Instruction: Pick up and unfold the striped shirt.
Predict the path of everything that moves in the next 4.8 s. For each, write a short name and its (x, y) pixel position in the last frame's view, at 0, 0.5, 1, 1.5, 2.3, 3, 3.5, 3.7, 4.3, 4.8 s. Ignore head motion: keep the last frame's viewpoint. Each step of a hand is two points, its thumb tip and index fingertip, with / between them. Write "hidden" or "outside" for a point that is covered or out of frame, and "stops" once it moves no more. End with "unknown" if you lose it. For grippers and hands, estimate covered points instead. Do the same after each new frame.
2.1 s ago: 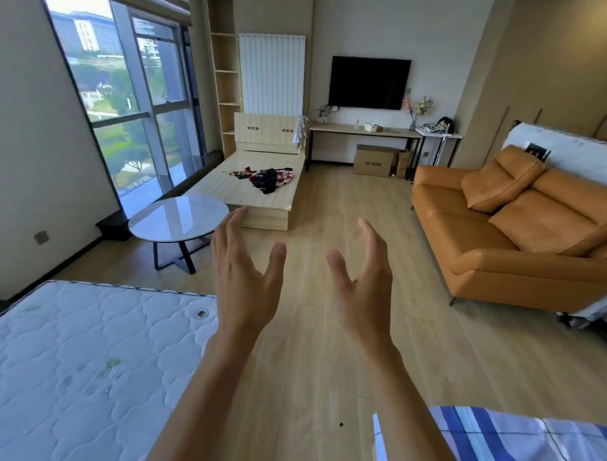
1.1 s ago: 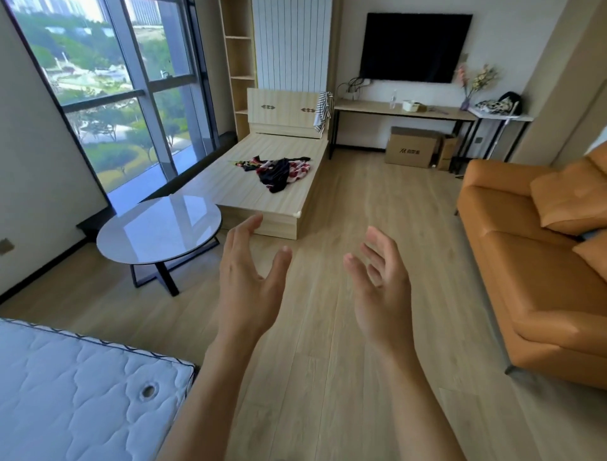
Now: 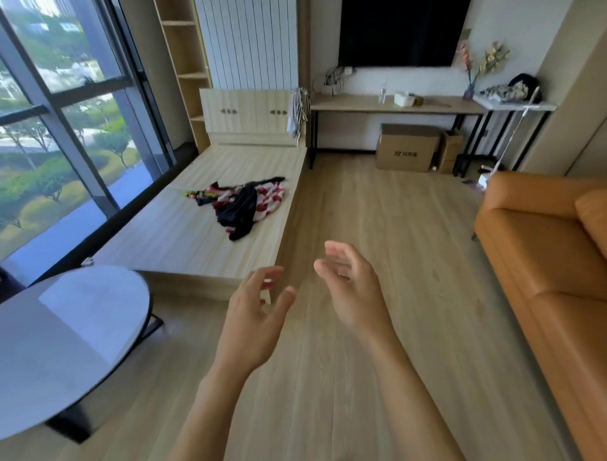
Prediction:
black and white striped shirt: (298, 112) (298, 112) (298, 112) (298, 112) (298, 112) (298, 112) (298, 112) (298, 112) (297, 113) (294, 96)
left hand: (294, 279)/(285, 262) (310, 173)/(304, 169) (315, 121)/(311, 122) (311, 91)/(306, 95) (312, 78)/(309, 78) (313, 71)/(310, 73) (305, 74)/(302, 75) (302, 75)/(299, 77) stops
right hand: (318, 254)/(323, 235) (326, 168)/(326, 164) (325, 120)/(326, 119) (321, 88)/(320, 88) (315, 77)/(316, 76) (314, 73)/(314, 74) (305, 82)/(305, 83) (300, 89)/(299, 90) (295, 95)/(294, 98) (294, 73)/(293, 74)

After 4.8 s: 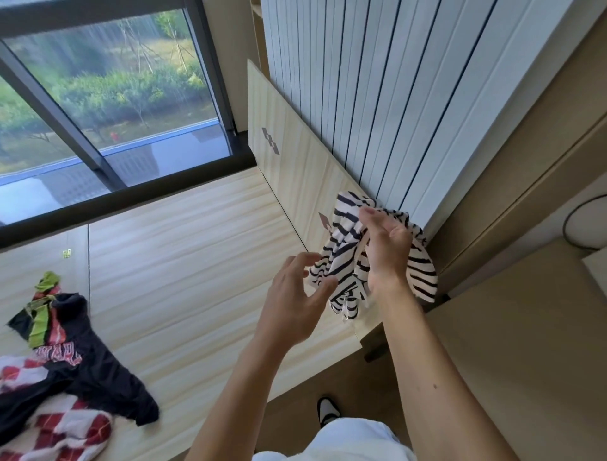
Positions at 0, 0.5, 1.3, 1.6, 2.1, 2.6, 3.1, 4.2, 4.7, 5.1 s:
black and white striped shirt: (365, 252) (216, 237) outside outside outside outside outside outside outside outside
left hand: (334, 271)/(320, 247) (158, 208)/(132, 172) outside outside outside outside outside unknown
right hand: (356, 211)/(358, 206) (156, 188)/(104, 151) outside outside outside outside outside outside outside outside

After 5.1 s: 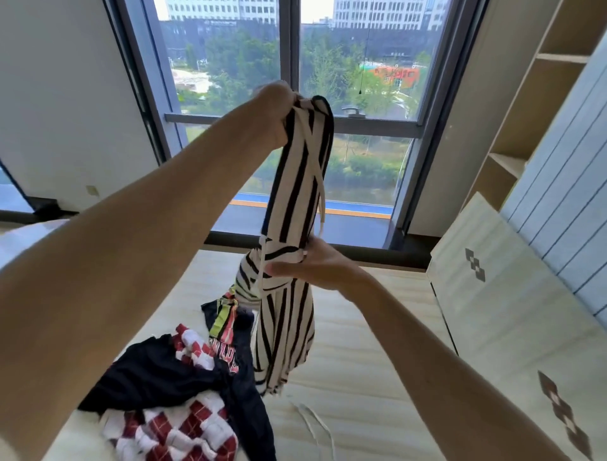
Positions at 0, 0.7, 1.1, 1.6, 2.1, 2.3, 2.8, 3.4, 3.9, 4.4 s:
black and white striped shirt: (289, 252) (314, 252) (319, 268) (294, 235) (316, 233) (310, 240) (315, 266) (340, 273) (360, 253) (358, 291)
right hand: (265, 268)/(272, 242) (318, 153)/(304, 146) (330, 182)/(346, 163) (391, 181)/(388, 184) (402, 137)/(409, 145) (424, 147)/(421, 155) (413, 217)/(421, 204) (445, 188)/(434, 190) (504, 144)/(501, 144) (461, 186)/(451, 186)

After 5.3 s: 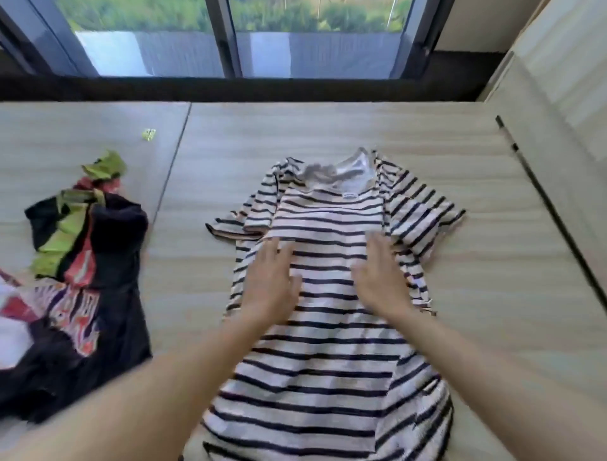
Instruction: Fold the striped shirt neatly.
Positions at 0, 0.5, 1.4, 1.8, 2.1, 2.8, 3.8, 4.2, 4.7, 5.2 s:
black and white striped shirt: (330, 309) (344, 323) (352, 292) (344, 281) (353, 273) (351, 296) (349, 287) (367, 270) (352, 286) (353, 287)
left hand: (298, 276)/(285, 245) (330, 387)/(298, 341) (195, 192)/(186, 197) (226, 199)/(218, 208) (291, 182)/(289, 190) (320, 270)/(310, 236) (379, 294)/(359, 257) (380, 294)/(359, 258) (378, 294)/(359, 257) (381, 288)/(360, 253)
right hand: (356, 265)/(371, 237) (387, 379)/(412, 348) (308, 290)/(329, 263) (310, 291)/(331, 263) (311, 291)/(332, 265) (320, 284)/(339, 258) (495, 246)/(523, 252) (451, 209)/(454, 197) (408, 240)/(420, 218) (383, 226)/(396, 182)

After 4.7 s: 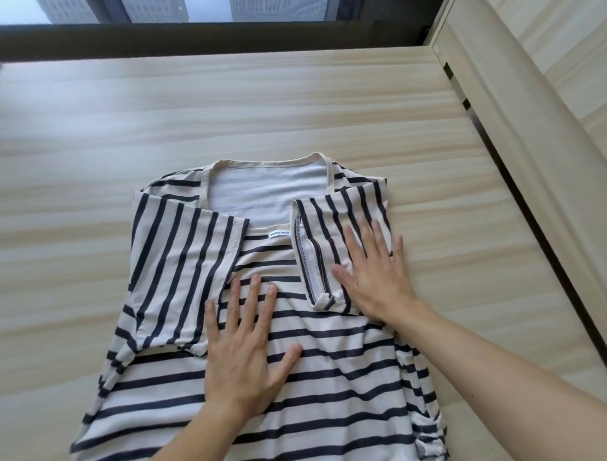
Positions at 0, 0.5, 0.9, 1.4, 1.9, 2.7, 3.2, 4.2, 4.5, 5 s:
black and white striped shirt: (266, 328) (268, 327) (266, 328) (277, 382) outside outside outside outside outside outside
left hand: (297, 342)/(269, 289) (299, 337)/(269, 284) (201, 235)/(198, 188) (170, 242)/(176, 245) (66, 334)/(54, 345) outside outside outside outside outside
right hand: (334, 257)/(350, 220) (303, 235)/(317, 170) (305, 229)/(334, 182) (323, 239)/(325, 234) (400, 312)/(415, 323) outside outside outside outside outside

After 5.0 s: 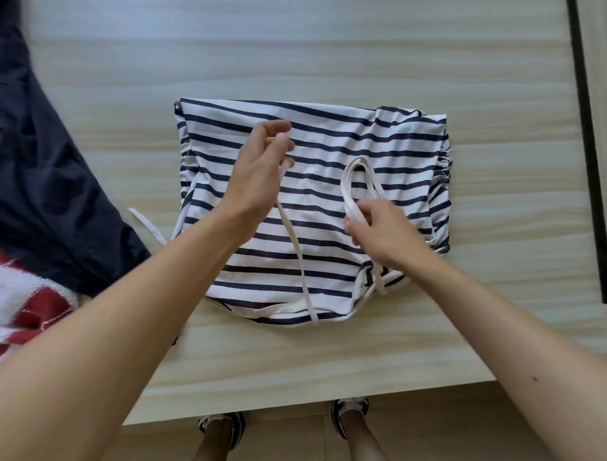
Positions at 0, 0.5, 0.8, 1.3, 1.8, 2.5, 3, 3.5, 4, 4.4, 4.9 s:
black and white striped shirt: (313, 209) (306, 208) (311, 206) (309, 208) (294, 209) (232, 209) (244, 180) (238, 198) (227, 210) (237, 217) (226, 193)
left hand: (280, 137)/(293, 132) (286, 206)/(286, 192) (275, 186)/(269, 169) (337, 237)/(325, 196) (315, 201)/(313, 191) (238, 181)/(216, 129) (261, 71)/(273, 80) (237, 160)/(239, 110) (170, 187)/(163, 152) (214, 130)/(188, 117) (173, 135)/(170, 120)
right hand: (349, 220)/(346, 230) (306, 149)/(301, 121) (302, 243)/(301, 229) (384, 229)/(444, 219) (364, 185)/(378, 138) (225, 263)/(243, 224) (258, 265)/(258, 241) (242, 256)/(245, 240) (263, 208)/(274, 185) (255, 130)/(297, 86) (301, 136)/(280, 111)

